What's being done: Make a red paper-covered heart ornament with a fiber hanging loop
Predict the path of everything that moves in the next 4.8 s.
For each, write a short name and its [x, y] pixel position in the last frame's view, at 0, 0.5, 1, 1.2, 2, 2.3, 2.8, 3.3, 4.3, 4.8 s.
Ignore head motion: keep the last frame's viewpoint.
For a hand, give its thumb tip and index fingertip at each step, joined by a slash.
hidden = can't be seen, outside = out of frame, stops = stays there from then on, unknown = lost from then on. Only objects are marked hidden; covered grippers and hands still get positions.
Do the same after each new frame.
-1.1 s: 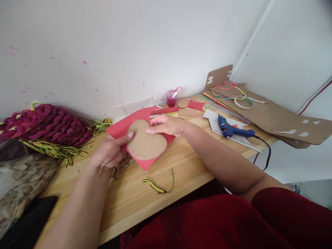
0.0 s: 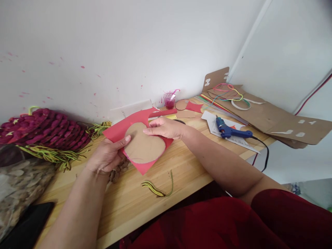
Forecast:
cardboard heart: [144, 145] [143, 145] [143, 145] [143, 144] [143, 147] [145, 151] [143, 142] [143, 123] [140, 128] [139, 131]
red paper sheet: [128, 125] [127, 125] [128, 124] [127, 124] [129, 119] [115, 124] [118, 115] [141, 98] [142, 108] [146, 115]
left hand: [133, 136]/[132, 125] [133, 135]/[132, 127] [133, 136]/[133, 127] [134, 136]/[132, 125] [120, 129]/[120, 120] [95, 122]/[94, 115] [99, 122]/[104, 119] [125, 131]/[121, 126] [126, 126]/[136, 123] [135, 131]/[136, 125]
right hand: [142, 133]/[147, 135] [142, 133]/[150, 136] [141, 135]/[154, 134] [141, 135]/[154, 134] [143, 140]/[145, 138] [143, 144]/[144, 141] [143, 134]/[146, 134] [147, 115]/[153, 116] [144, 120]/[148, 120] [142, 123]/[149, 124]

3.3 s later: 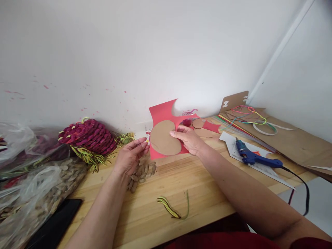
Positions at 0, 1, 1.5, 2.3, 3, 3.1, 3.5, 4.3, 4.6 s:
cardboard heart: [165, 139] [162, 143] [160, 146] [162, 140] stops
red paper sheet: [166, 118] [165, 125] [168, 132] [174, 144] [175, 143] stops
left hand: [148, 144]/[145, 140] [151, 141]/[158, 138] [157, 145]/[158, 140] [167, 157]/[158, 135] stops
right hand: [170, 133]/[174, 134] [166, 137]/[169, 137] [165, 139]/[169, 140] [167, 134]/[168, 135] [168, 133]/[168, 135] [168, 132]/[168, 135] [171, 129]/[170, 135] stops

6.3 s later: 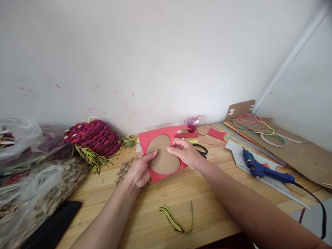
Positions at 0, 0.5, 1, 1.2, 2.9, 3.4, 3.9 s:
red paper sheet: [159, 134] [162, 134] [167, 135] [167, 135] [169, 131] [172, 129] [170, 129]
right hand: [167, 148]/[170, 151] [169, 147]/[172, 144] [169, 151]/[172, 146] [168, 154]/[170, 146] [170, 152]/[169, 146] [192, 130]/[177, 140] [194, 127]/[176, 127]

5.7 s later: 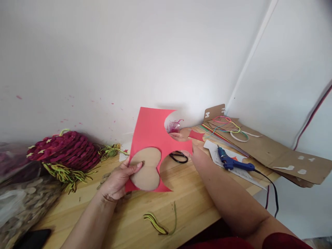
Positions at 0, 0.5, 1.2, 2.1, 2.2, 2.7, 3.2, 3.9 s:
cardboard heart: [145, 169] [133, 159] [128, 153] [137, 156] [137, 156] [136, 155] [135, 155] [132, 158]
red paper sheet: [154, 136] [133, 138] [130, 132] [138, 136] [138, 136] [138, 135] [138, 131] [143, 131]
black scissors: [178, 157] [171, 155] [145, 155] [147, 154] [147, 154] [147, 155] [144, 154] [147, 152]
left hand: [145, 165]/[143, 153] [130, 157]/[126, 144] [123, 152]/[117, 141] [133, 154]/[128, 145] [133, 154]/[128, 145] [132, 154]/[126, 144] stops
right hand: [167, 136]/[164, 140] [179, 158]/[180, 156] [154, 155]/[157, 159] [148, 155]/[156, 160] [147, 155]/[156, 160] [147, 156]/[158, 160] [147, 155]/[159, 158] [150, 155]/[159, 160]

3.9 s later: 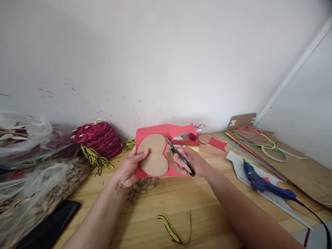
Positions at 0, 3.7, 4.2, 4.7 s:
cardboard heart: [153, 155] [163, 178] stops
red paper sheet: [165, 131] [189, 156] [196, 157] [180, 166]
black scissors: [178, 154] [191, 175] hidden hidden
left hand: [151, 152]/[147, 139] [164, 174]/[168, 158] [163, 174]/[167, 159] [166, 174]/[167, 159]
right hand: [172, 156]/[179, 163] [185, 177]/[165, 157] unknown

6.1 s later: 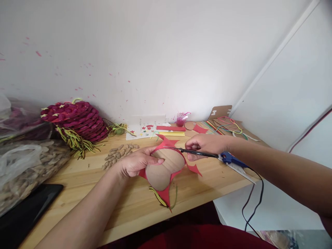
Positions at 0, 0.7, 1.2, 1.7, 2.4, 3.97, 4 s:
cardboard heart: [163, 167] [164, 169] [164, 169] [163, 169] [142, 146] [148, 143] [149, 143]
red paper sheet: [181, 152] [177, 149] [174, 146] [170, 144] [174, 157] [267, 129] [266, 130]
black scissors: [195, 152] [189, 151] [182, 150] [181, 150] [197, 144] [202, 144] [202, 144]
left hand: [165, 162]/[170, 149] [166, 164]/[171, 149] [166, 164]/[171, 150] [166, 163]/[170, 151] [139, 142]/[141, 131] [149, 142]/[147, 135] [150, 142]/[147, 135]
right hand: [187, 162]/[196, 154] [186, 161]/[197, 153] [180, 158]/[191, 151] [180, 153]/[189, 152] [194, 146]/[203, 149] [248, 119]/[246, 119] [250, 120]/[247, 120]

